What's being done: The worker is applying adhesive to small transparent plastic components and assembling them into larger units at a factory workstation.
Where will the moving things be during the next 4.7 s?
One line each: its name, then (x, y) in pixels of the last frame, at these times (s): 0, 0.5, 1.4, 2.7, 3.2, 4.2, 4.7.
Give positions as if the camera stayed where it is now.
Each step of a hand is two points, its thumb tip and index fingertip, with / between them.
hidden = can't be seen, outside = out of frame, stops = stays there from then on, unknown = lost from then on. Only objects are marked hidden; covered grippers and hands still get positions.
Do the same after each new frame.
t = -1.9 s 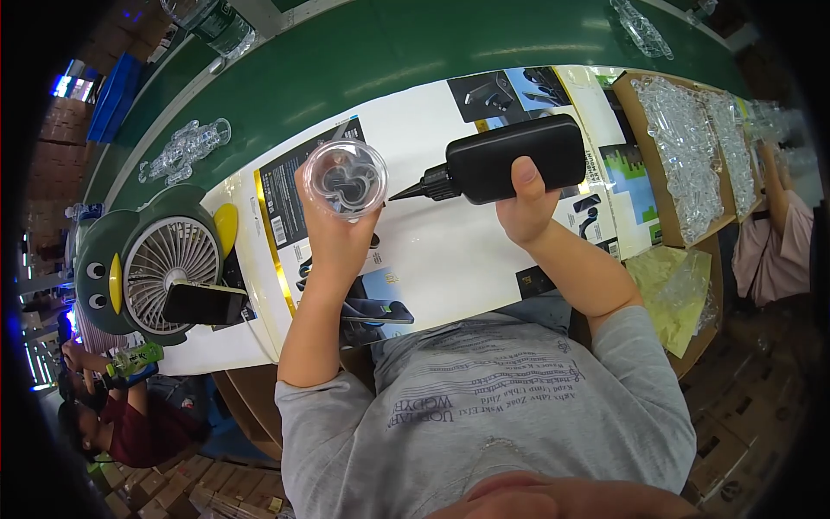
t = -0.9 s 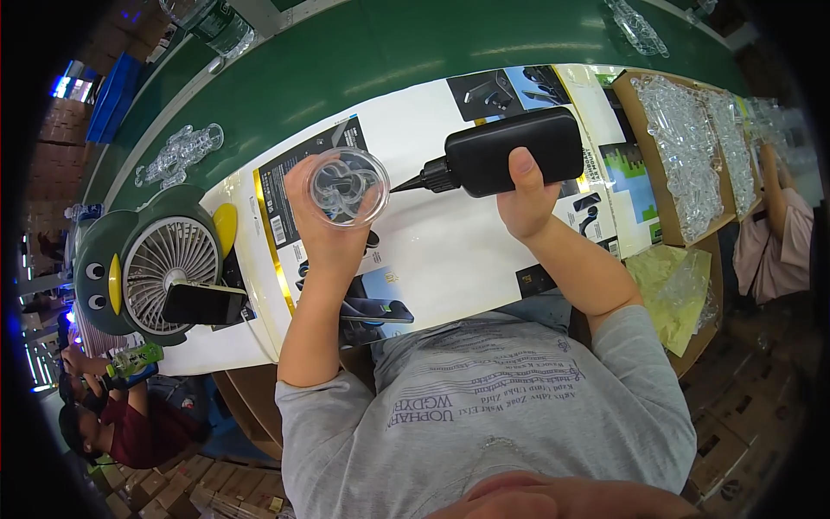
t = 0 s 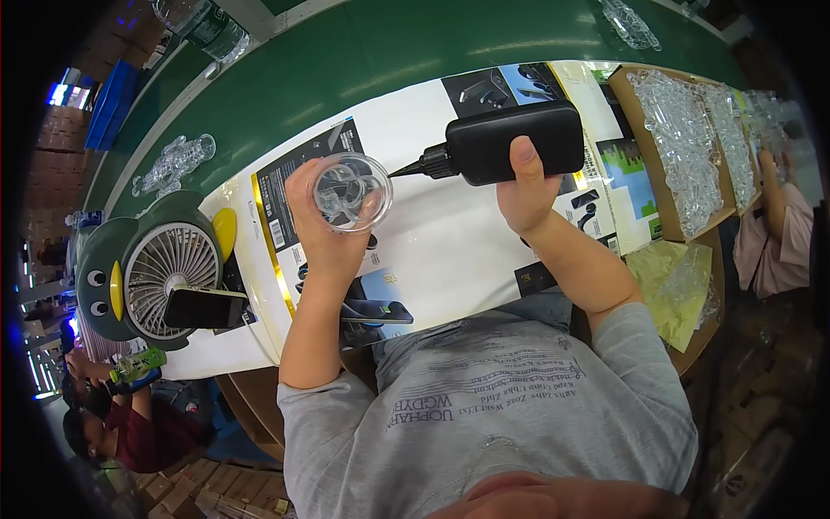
black glue bottle: (506, 144) (509, 140) (424, 121) stops
clear plastic figure legs: (351, 192) (358, 195) (349, 189) (643, 21) (430, 152) (406, 187) (406, 192)
clear plastic figure torso: (629, 23) (629, 23) (629, 23) (613, 10) (353, 98) (271, 206) (276, 208)
left hand: (378, 193)/(330, 161) (384, 195)/(339, 160) (379, 192)/(332, 156) (353, 177)/(335, 138) (280, 165)/(323, 138) (195, 217)/(211, 186) (190, 231)/(203, 187)
right hand: (508, 147)/(519, 110) (512, 144)/(525, 105) (459, 129)/(427, 107) (626, 2)/(622, 10) (423, 195)/(408, 132) (416, 212)/(393, 154) (417, 221)/(388, 163)

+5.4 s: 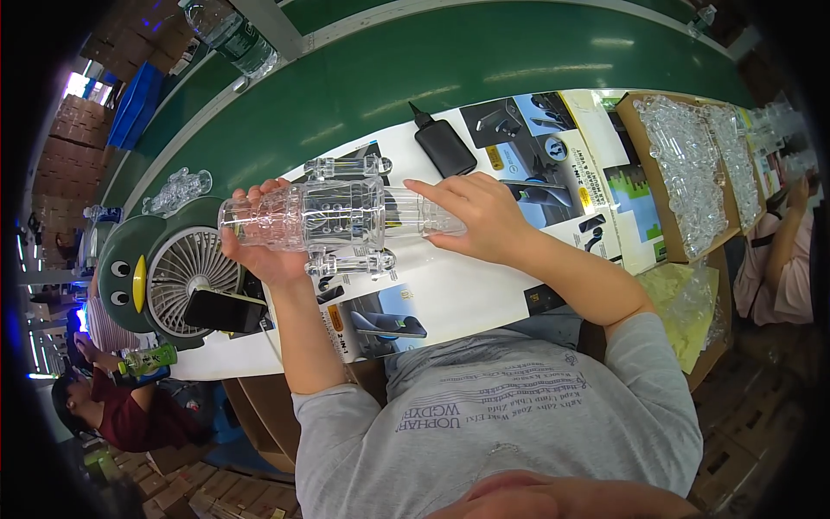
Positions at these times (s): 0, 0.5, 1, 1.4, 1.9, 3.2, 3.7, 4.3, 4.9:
clear plastic figure legs: (424, 215) (434, 266) (434, 293) (376, 235) (261, 126) hidden hidden hidden (226, 168)
clear plastic figure torso: (316, 215) (337, 308) (347, 340) (344, 316) (335, 69) hidden hidden (261, 159) (261, 159)
left hand: (222, 231)/(238, 195) (294, 389)/(245, 308) (310, 455)/(236, 343) (388, 404)/(227, 348) (394, 53)/(387, 13) (334, 424)/(341, 411) (300, 370)/(305, 367) (291, 369)/(294, 361) (285, 350)/(290, 347)
right hand: (439, 235)/(413, 184) (442, 279)/(412, 241) (444, 298)/(416, 270) (430, 232)/(420, 185) (435, 206)/(428, 204) (437, 226)/(428, 226) (430, 245)/(417, 248) unknown

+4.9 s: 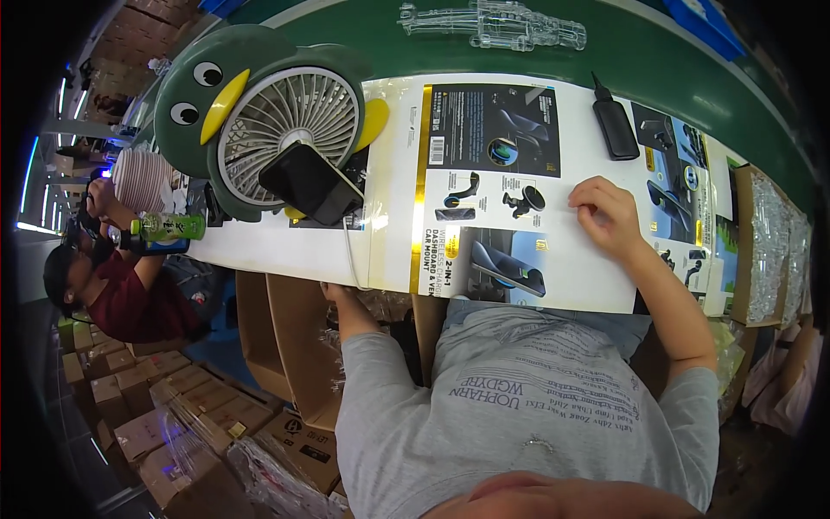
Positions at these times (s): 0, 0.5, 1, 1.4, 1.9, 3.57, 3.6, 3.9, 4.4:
clear plastic figure legs: hidden (303, 304) (380, 344) (638, 125) (642, 126) (631, 168) (629, 168) (624, 156) (587, 161)
clear plastic figure legs: hidden (309, 316) (416, 385) (664, 209) (668, 163) (686, 161) (685, 159) (689, 151) (694, 135)
left hand: (318, 266)/(324, 263) (285, 306)/(285, 304) (338, 299)/(340, 279) (599, 145)/(604, 130) (616, 169)/(622, 142) (616, 176)/(593, 146) (615, 175)/(595, 146) (586, 148)/(598, 139) (550, 127)/(571, 125)
right hand: (587, 205)/(578, 202) (578, 210)/(571, 210) (593, 202)/(586, 200) (593, 224)/(630, 142) (648, 170)/(640, 128) (655, 171)/(639, 139) (653, 170)/(638, 139) (645, 171)/(651, 138) (672, 147)/(698, 107)

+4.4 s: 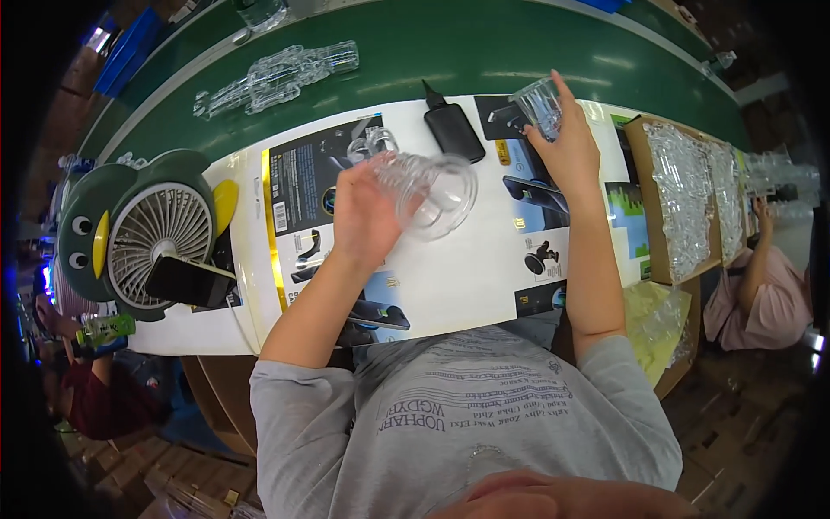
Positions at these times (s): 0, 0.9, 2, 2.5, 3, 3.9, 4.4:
black glue bottle: (453, 131) (453, 131) (471, 113) (534, 123) (553, 175) (546, 157) (541, 182)
clear plastic figure legs: (418, 184) (456, 174) (402, 156) (397, 158) (396, 158) (363, 145) (392, 165)
left hand: (368, 165)/(394, 153) (385, 165)/(369, 137) (436, 186)/(414, 161) (435, 191)/(416, 168) (434, 192)/(415, 169) (398, 163)/(377, 141) (405, 168)/(389, 138)
right hand: (534, 128)/(556, 76) (459, 204)/(461, 158) (478, 139)/(470, 123) (522, 136)/(547, 112) (544, 169)/(559, 142) (549, 150)/(557, 121) (544, 183)/(564, 138)

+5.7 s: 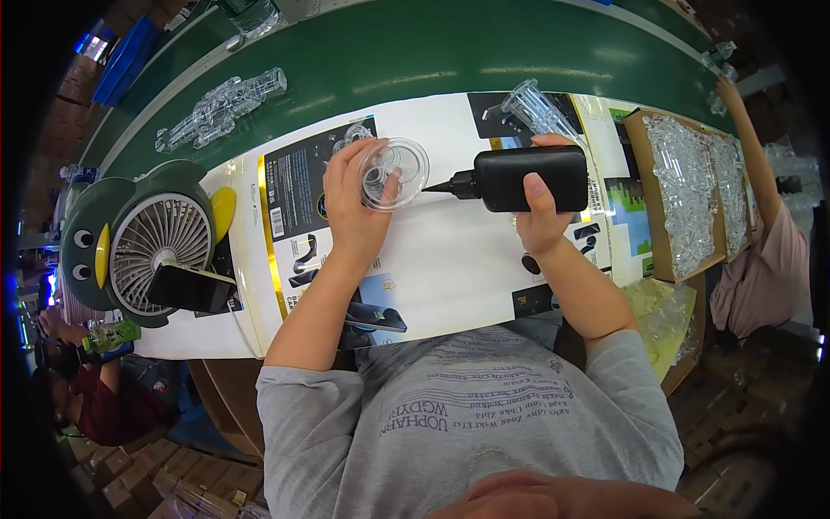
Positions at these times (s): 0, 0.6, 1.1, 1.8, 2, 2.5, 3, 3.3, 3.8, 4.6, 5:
black glue bottle: (523, 179) (528, 173) (531, 169) (535, 167) (535, 167) (534, 168) (533, 167) (534, 167) (530, 169) stops
clear plastic figure legs: hidden (389, 172) (390, 173) (394, 176) (395, 180) (395, 183) (397, 185) (398, 184) (394, 190) (398, 203) (401, 211)
right hand: (523, 180)/(535, 138) (529, 172)/(540, 133) (535, 166)/(546, 129) (535, 163)/(550, 128) (536, 161)/(552, 126) (536, 164)/(549, 128) (534, 164)/(551, 127) (535, 162)/(544, 131) (533, 165)/(543, 133) stops

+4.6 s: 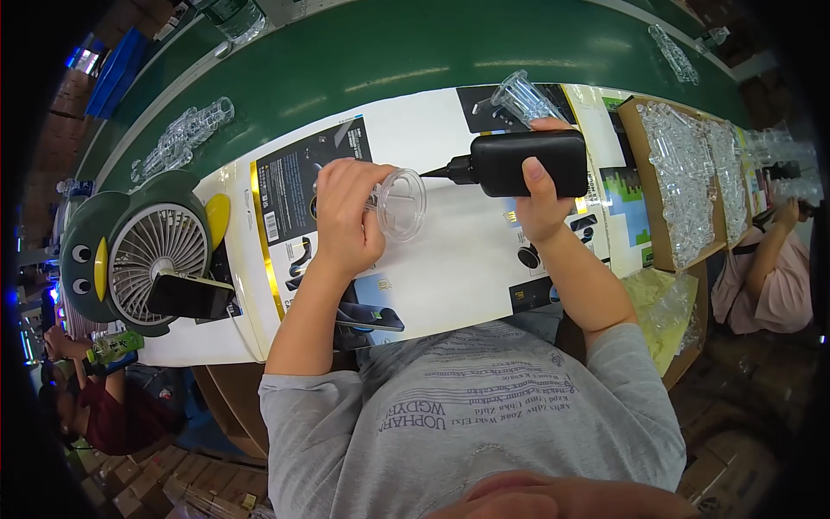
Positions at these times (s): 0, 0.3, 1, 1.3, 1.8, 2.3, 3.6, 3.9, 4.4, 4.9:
black glue bottle: (520, 165) (519, 166) (516, 173) (513, 176) (510, 181) (506, 191) (486, 115) (439, 131) stops
clear plastic figure legs: (389, 202) (393, 210) (396, 223) (396, 224) (397, 225) (398, 227) (370, 195) (365, 189) (365, 181) (400, 194)
left hand: (366, 209)/(389, 175) (371, 212)/(391, 181) (372, 217)/(397, 194) (375, 218)/(398, 197) (381, 215)/(397, 200) (383, 214)/(396, 203) (352, 200)/(369, 173) (342, 191)/(359, 161) (363, 196)/(354, 153) (403, 221)/(385, 155)
right hand: (524, 161)/(533, 125) (523, 164)/(530, 128) (516, 175)/(524, 132) (516, 177)/(521, 138) (511, 186)/(516, 143) (505, 200)/(512, 152) (497, 136)/(509, 92) (461, 170)/(437, 124) (424, 215)/(417, 163) (407, 231)/(406, 160)

